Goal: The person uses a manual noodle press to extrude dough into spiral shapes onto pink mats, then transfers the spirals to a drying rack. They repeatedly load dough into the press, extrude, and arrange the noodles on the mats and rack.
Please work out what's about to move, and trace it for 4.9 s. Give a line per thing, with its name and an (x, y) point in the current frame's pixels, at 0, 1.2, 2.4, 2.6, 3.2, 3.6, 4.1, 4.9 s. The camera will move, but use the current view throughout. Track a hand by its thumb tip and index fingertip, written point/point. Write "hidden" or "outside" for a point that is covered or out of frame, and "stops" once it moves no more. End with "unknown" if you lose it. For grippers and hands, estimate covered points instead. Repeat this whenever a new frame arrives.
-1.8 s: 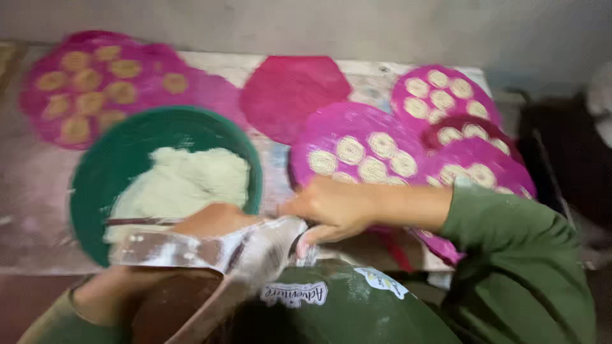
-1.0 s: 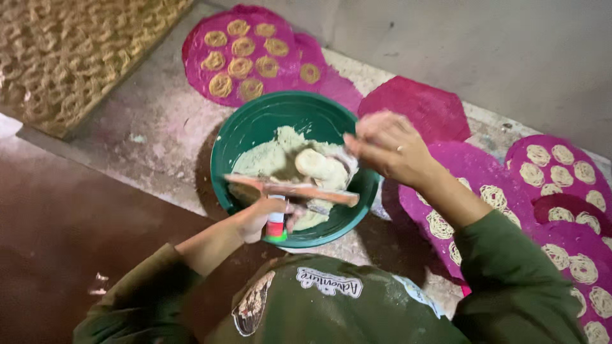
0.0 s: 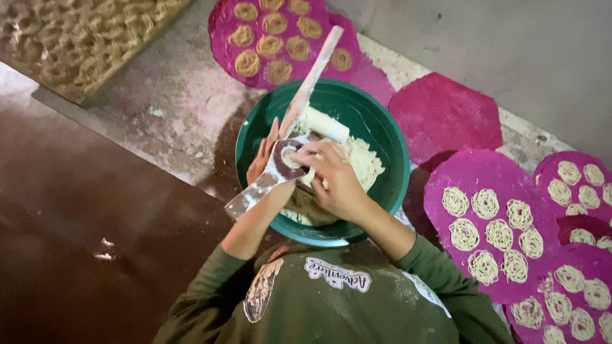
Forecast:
wooden noodle press: (291, 148) (245, 129) (291, 126) (282, 119) (311, 146) (289, 152) (234, 115) (371, 201)
wooden dough spatula: hidden hidden (311, 142) (324, 160) (348, 154) (356, 149) (353, 145) (289, 179)
left hand: (299, 160)/(282, 125) (256, 150)/(247, 134) (296, 144)/(282, 108) (292, 139)/(269, 94) (309, 157)/(303, 118) (305, 171)/(299, 132) (251, 144)/(248, 126) (364, 220)/(371, 197)
right hand: (318, 175)/(303, 157) (304, 164)/(302, 164) (341, 168)/(326, 151) (346, 176)/(333, 152) (349, 160)/(353, 163) (379, 162)/(369, 156) (361, 161)/(357, 155) (430, 231)/(426, 189)

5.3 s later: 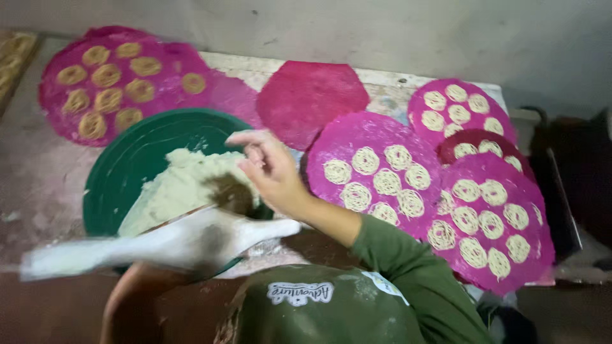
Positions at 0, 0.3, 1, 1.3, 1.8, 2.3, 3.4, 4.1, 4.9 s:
wooden noodle press: (196, 244) (203, 245) (474, 244) (473, 229) (430, 209) (418, 202) (379, 187) (377, 185) (397, 183)
left hand: (226, 257)/(232, 243) (241, 260)/(249, 240) (328, 146)/(319, 129) (320, 173)/(310, 157) (327, 223)/(325, 215) (328, 213)/(300, 189) (311, 133)/(329, 143) (326, 147)/(346, 162) (334, 220)/(332, 217)
right hand: (239, 176)/(234, 151) (268, 202)/(238, 193) (441, 278)/(441, 264) (445, 262)/(432, 252) (422, 252)/(420, 254) (438, 239)/(406, 234) (405, 201)/(409, 228) (408, 196)/(405, 218) (431, 204)/(407, 214)

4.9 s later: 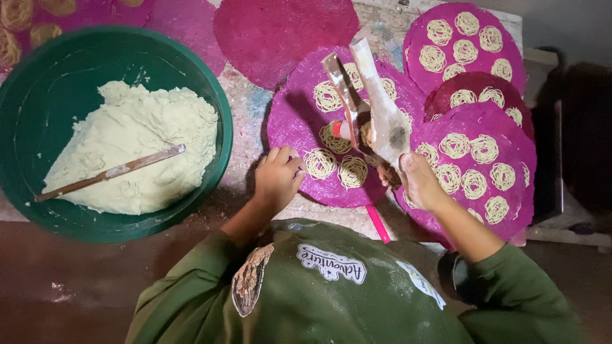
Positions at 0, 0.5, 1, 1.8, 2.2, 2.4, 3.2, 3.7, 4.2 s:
wooden noodle press: (378, 134) (344, 131) (331, 113) (326, 91) (337, 76) (334, 83) (316, 59) (319, 51) (316, 53)
left hand: (304, 172)/(302, 168) (257, 58)/(297, 59) (243, 55)/(266, 69) (262, 50)/(294, 54) (278, 100)/(279, 87) (275, 75)/(280, 58) (251, 4)/(259, 22) outside/(261, 9) (271, 33)/(293, 57)
right hand: (411, 160)/(385, 168) (379, 136)/(367, 166) (357, 116)/(367, 144) (354, 101)/(353, 116) (364, 93)/(360, 109) (367, 94)/(363, 121) (342, 67)/(347, 84) (344, 56)/(347, 64) (339, 64)/(344, 59)

